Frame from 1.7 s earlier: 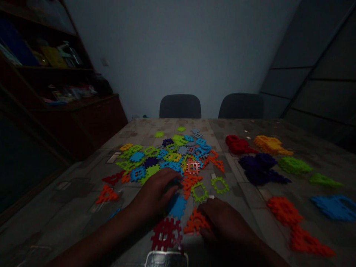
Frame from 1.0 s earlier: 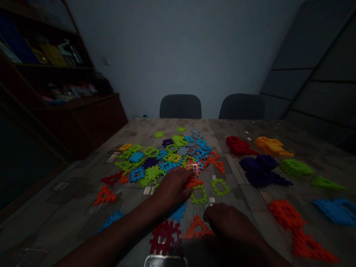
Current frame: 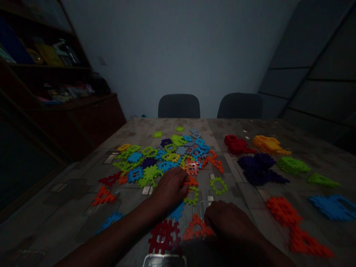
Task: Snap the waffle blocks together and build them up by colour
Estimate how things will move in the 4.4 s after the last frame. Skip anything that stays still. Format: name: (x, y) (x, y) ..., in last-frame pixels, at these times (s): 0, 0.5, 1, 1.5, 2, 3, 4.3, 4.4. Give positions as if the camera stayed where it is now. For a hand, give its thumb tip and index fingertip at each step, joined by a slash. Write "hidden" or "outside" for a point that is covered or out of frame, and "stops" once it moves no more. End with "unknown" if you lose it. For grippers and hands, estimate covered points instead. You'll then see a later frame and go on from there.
orange triangle waffle block: (191, 182) (198, 213) hidden hidden hidden hidden hidden hidden
green square frame block: (191, 196) (191, 193) (191, 193) (191, 193) (191, 193) (202, 194) (209, 201) (209, 201)
left hand: (186, 185)/(186, 186) (193, 213)/(192, 213) (198, 237)/(202, 210) (175, 188)/(180, 187) (180, 185)/(182, 187) (184, 192)/(184, 194) (193, 237)/(192, 231) (192, 238)/(191, 232)
right hand: (211, 239)/(207, 225) (222, 227)/(217, 216) (213, 230)/(204, 212) (207, 234)/(195, 220) (208, 235)/(196, 221) (216, 206)/(203, 200) (216, 233)/(213, 218) (213, 241)/(209, 220)

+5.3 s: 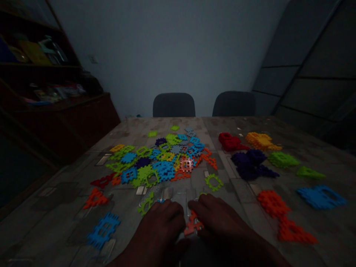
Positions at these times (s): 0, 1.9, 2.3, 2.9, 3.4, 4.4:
orange triangle waffle block: (193, 225) (190, 228) (191, 224) (191, 224) (192, 220) (295, 225)
left hand: (183, 235)/(184, 230) (180, 222)/(182, 224) (182, 242)/(180, 230) (175, 238)/(181, 231) (179, 230)/(181, 230) (286, 236)/(280, 228)
right hand: (201, 231)/(188, 209) (202, 231)/(195, 221) (202, 229)/(196, 224) (205, 225)/(201, 222) (208, 226)/(202, 221) (317, 238)/(312, 238)

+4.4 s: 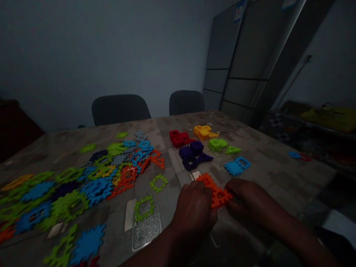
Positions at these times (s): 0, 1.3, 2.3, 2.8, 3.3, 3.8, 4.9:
orange square block with four holes: (129, 175) (129, 175) (109, 190) (118, 222) (117, 221) (117, 221) (108, 252)
orange triangle waffle block: (120, 189) (120, 189) (120, 189) (88, 213) outside stops
orange triangle waffle block: (156, 159) (156, 159) (156, 159) (156, 159) (156, 159) (156, 159) (146, 180)
left hand: (213, 210)/(211, 205) (81, 209)/(88, 208) outside outside outside/(21, 224) (78, 246)/(99, 219) (103, 260)/(111, 260)
right hand: (233, 201)/(230, 202) (180, 219)/(168, 224) (116, 191)/(117, 192) (133, 205)/(131, 198) (146, 193)/(140, 190) (158, 178)/(155, 169) (153, 183)/(144, 180)

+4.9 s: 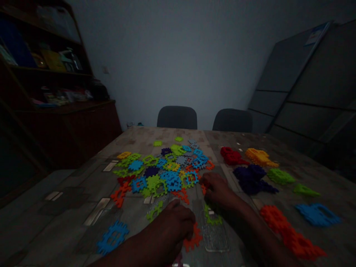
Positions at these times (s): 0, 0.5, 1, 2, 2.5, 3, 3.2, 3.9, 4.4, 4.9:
orange square frame block: hidden hidden hidden hidden hidden hidden (216, 231) (224, 238) (222, 224) hidden
orange triangle waffle block: (181, 196) (181, 196) (181, 196) (181, 196) (182, 203) hidden hidden hidden (173, 203) (173, 203)
left hand: (181, 240)/(190, 244) (186, 239)/(192, 237) (186, 257)/(185, 234) (171, 194)/(175, 195) (178, 201)/(179, 206) (186, 222)/(187, 227) (186, 225)/(186, 230) (191, 233)/(197, 227) (196, 250)/(207, 240) (192, 233)/(197, 232)
right hand: (209, 191)/(201, 184) (189, 178)/(191, 176) (212, 200)/(207, 204) (199, 196)/(196, 195) (214, 213)/(215, 215) (220, 232)/(202, 221) (227, 232)/(204, 218) (232, 256)/(218, 230) (222, 233)/(222, 221) (216, 223)/(221, 222)

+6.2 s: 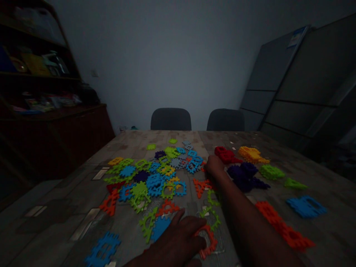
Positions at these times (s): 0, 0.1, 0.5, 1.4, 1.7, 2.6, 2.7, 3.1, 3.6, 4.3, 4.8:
orange square frame block: hidden hidden hidden (208, 233) (213, 233) (216, 224) (212, 230) hidden hidden hidden hidden
left hand: outside/(205, 254) outside/(205, 253) (194, 256)/(205, 249) (184, 222)/(193, 222) (184, 223)/(194, 225) (185, 227)/(191, 230) (185, 227)/(191, 229) (182, 223)/(188, 226) (186, 259)/(187, 225) (179, 256)/(193, 215) (178, 253)/(193, 215)

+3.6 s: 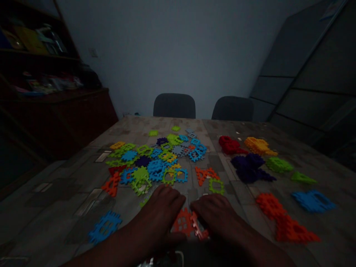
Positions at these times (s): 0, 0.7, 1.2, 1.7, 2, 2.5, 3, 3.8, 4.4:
orange square block with four holes: (183, 222) (183, 223) (184, 225) (185, 219) (187, 219) (214, 210) (263, 196) (271, 204) (271, 204)
orange square frame block: (199, 225) (200, 226) (203, 230) (211, 228) (239, 224) (304, 203) (279, 202) (292, 204) (286, 204)
left hand: (184, 239)/(186, 210) (178, 235)/(193, 201) (176, 233)/(193, 201) (176, 226)/(192, 192) (179, 228)/(193, 192) (214, 217)/(219, 181) (263, 205)/(263, 172) (258, 202)/(266, 191) (252, 210)/(261, 199)
right hand: (206, 239)/(188, 207) (204, 240)/(189, 206) (200, 244)/(193, 213) (206, 237)/(197, 205) (238, 235)/(226, 195) (300, 213)/(284, 184) (291, 216)/(266, 185) (296, 201)/(282, 188) (289, 211)/(278, 189)

